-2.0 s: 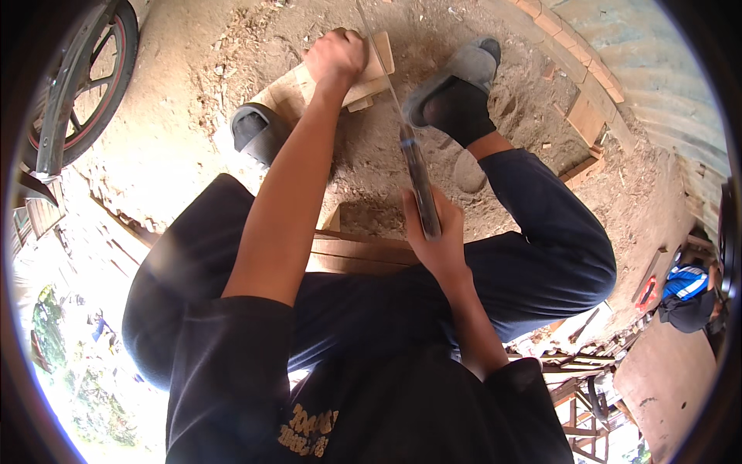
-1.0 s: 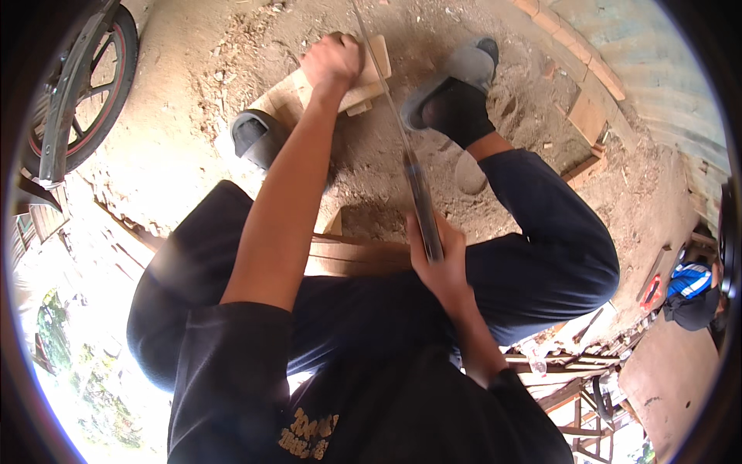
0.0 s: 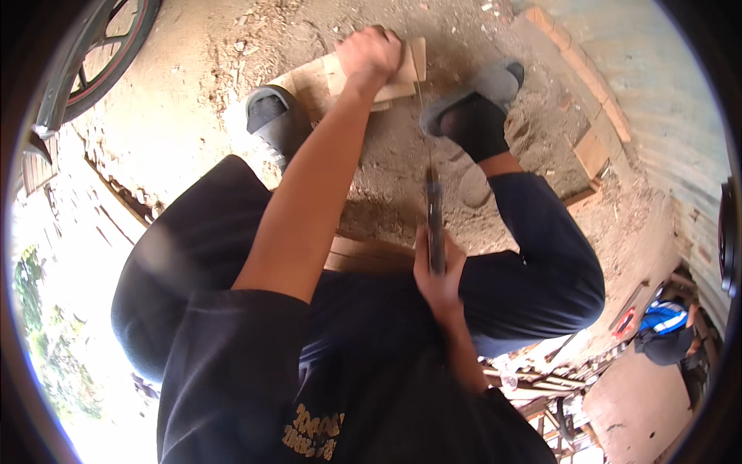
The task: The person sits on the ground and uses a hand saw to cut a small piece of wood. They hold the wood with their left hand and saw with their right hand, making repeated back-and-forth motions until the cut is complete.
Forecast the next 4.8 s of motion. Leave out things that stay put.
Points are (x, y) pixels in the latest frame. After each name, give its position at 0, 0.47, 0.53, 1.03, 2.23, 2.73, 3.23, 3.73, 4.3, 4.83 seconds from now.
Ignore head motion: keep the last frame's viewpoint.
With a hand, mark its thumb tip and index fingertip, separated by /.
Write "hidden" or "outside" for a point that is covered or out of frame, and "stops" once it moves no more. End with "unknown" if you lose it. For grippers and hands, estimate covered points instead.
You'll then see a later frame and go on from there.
hand saw with blue band: (430, 160) (428, 132) (426, 103) (425, 147) (422, 115) (425, 166) (418, 106) (427, 166) (427, 125) (431, 106)
small flat piece of wood: (378, 70) (384, 61) (384, 61) (389, 58) (391, 58) (382, 68) (380, 61) (387, 63) (392, 57) (398, 59)
left hand: (382, 33)/(372, 41) (389, 28)/(384, 42) (389, 28)/(384, 43) (392, 28)/(383, 38) (392, 26)/(382, 35) (380, 23)/(363, 30) (377, 23)/(360, 30) (386, 25)/(374, 32) stops
right hand: (419, 210)/(422, 219) (421, 207)/(422, 218) (425, 192)/(426, 203) (419, 213)/(420, 227) (418, 200)/(421, 215) (417, 209)/(418, 210) (413, 191)/(414, 181) (416, 215)/(419, 224) (422, 195)/(423, 206) (420, 193)/(424, 205)

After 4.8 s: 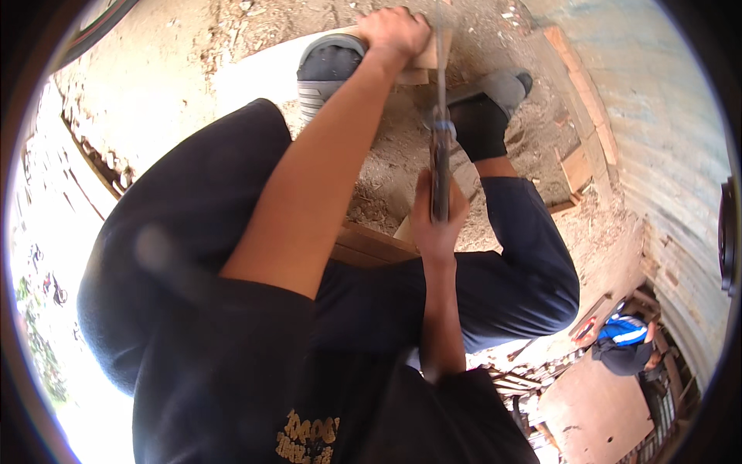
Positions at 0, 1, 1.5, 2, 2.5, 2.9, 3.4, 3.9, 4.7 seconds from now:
hand saw with blue band: (442, 102) (423, 100) (426, 157) (427, 104) (424, 136) (424, 93) (422, 148) (421, 107) (425, 134)
small flat piece of wood: (406, 49) (381, 49) (385, 48) (381, 45) (382, 44) (380, 45) stops
left hand: (409, 14)/(392, 18) (385, 9)/(360, 13) (391, 9)/(366, 14) (385, 7)/(359, 14) (385, 6)/(357, 10) (387, 11)/(359, 14) (383, 5)/(354, 11) stops
right hand: (418, 189)/(419, 202) (405, 187)/(408, 175) (412, 209)/(414, 207) (406, 191)/(408, 186) (409, 200)/(412, 200) (404, 178)/(408, 175) (408, 203)/(411, 210) (402, 196)/(404, 188) (412, 196)/(418, 181)

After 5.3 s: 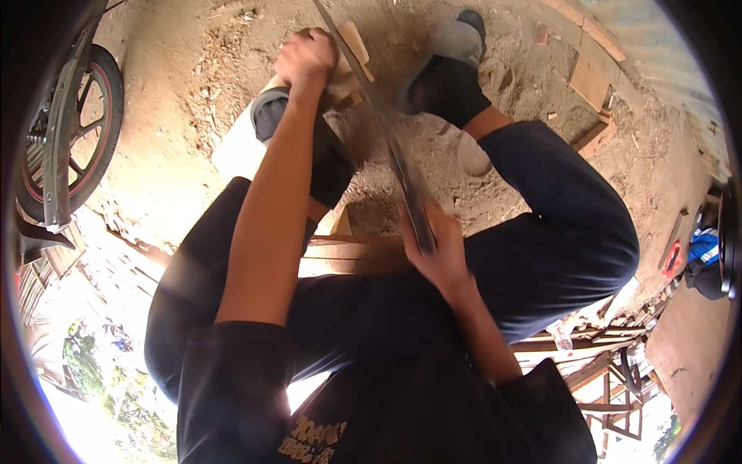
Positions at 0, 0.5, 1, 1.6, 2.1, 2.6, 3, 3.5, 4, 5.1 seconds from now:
hand saw with blue band: (391, 139) (379, 109) (421, 191) (485, 193) (483, 137) (444, 134) (434, 130) (417, 143) (421, 154) (409, 132)
small flat piece of wood: (332, 65) (331, 63) (341, 54) (336, 53) (328, 60) (327, 61) (336, 60) (348, 60) stops
left hand: (304, 32)/(295, 48) (312, 33)/(299, 47) (326, 25)/(318, 36) (323, 20)/(319, 20) (354, 71)/(331, 25) (343, 54)/(333, 40) (341, 43)/(337, 27) (331, 29)/(325, 32) (324, 33)/(317, 46) (319, 35)/(315, 51)
right hand: (403, 199)/(410, 204) (398, 201)/(406, 202) (425, 273)/(432, 284) (473, 298)/(483, 299) (496, 244)/(495, 244) (469, 235)/(469, 242) (459, 230)/(461, 235) (441, 225)/(452, 237) (433, 209)/(441, 218) (421, 190)/(427, 191)

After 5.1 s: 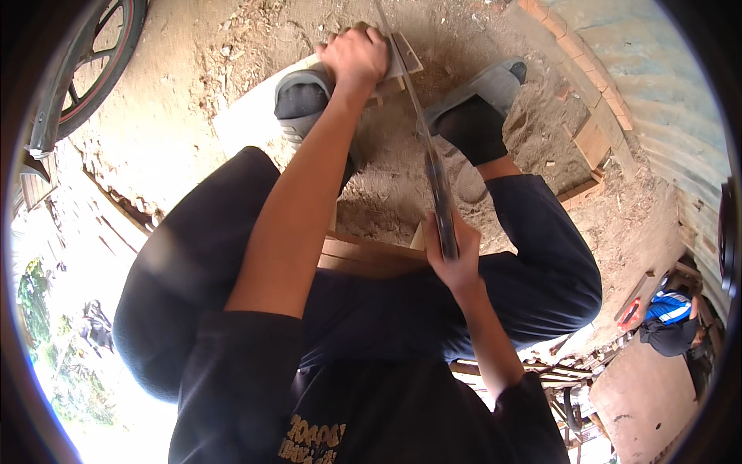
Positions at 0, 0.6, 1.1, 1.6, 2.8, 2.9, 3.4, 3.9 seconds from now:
hand saw with blue band: (429, 148) (428, 163) (415, 120) (414, 162) (418, 117) (417, 114) (416, 155) (412, 112)
left hand: (364, 29)/(351, 43) (372, 29)/(353, 40) (373, 31)/(358, 36) (379, 30)/(362, 35) (381, 26)/(369, 27) (384, 26)/(372, 28) (383, 25)/(371, 30) (382, 20)/(371, 25)
right hand: (427, 205)/(431, 207) (419, 223)/(424, 228) (414, 209)/(415, 215) (403, 220)/(406, 228) (408, 188)/(414, 199) (409, 189)/(414, 204) (406, 208)/(409, 219) (405, 183)/(406, 193)

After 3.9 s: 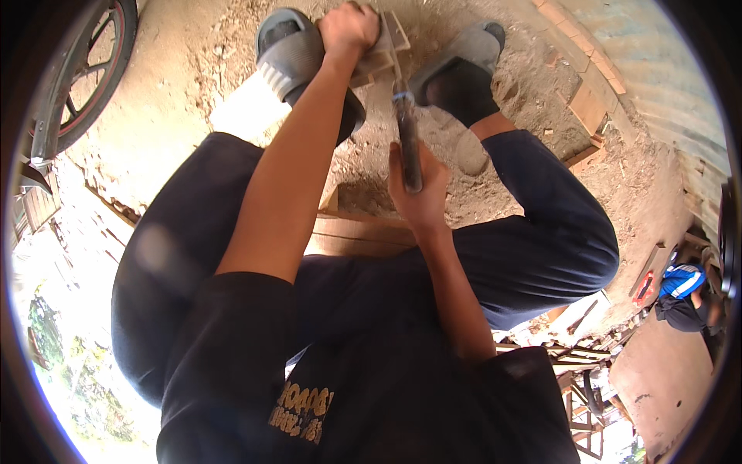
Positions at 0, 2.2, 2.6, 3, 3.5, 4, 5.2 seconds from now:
hand saw with blue band: (399, 81) (393, 80) (380, 75) (394, 75) (411, 139) (428, 117) (404, 121)
small flat piece of wood: (368, 41) (347, 51) (347, 51) (347, 51) (363, 37) (363, 22) (361, 41)
right hand: (399, 151)/(402, 161) (385, 148)/(392, 160) (380, 142)/(385, 153) (390, 142)/(396, 159) (401, 208)/(410, 220) (430, 202)/(433, 205) (406, 193)/(408, 199)

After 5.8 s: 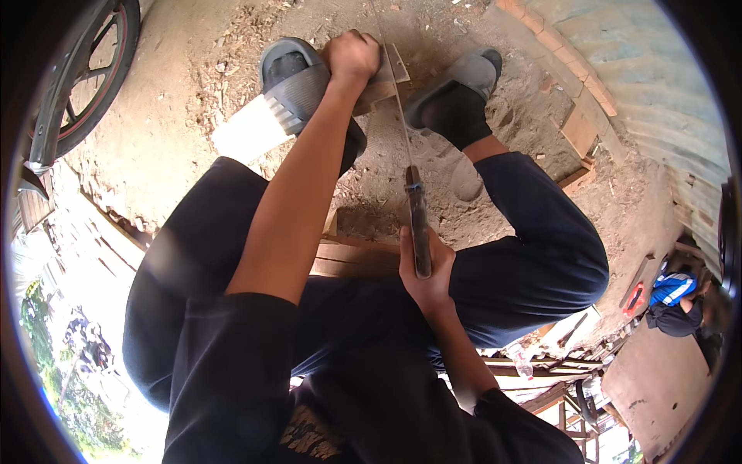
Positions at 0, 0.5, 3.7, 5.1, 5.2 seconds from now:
hand saw with blue band: (410, 160) (401, 108) (406, 134) (425, 175) (417, 141)
right hand: (405, 213)/(410, 227) (396, 178)/(401, 192) (400, 205)/(405, 213) (424, 244)/(428, 252) (420, 223)/(424, 232)

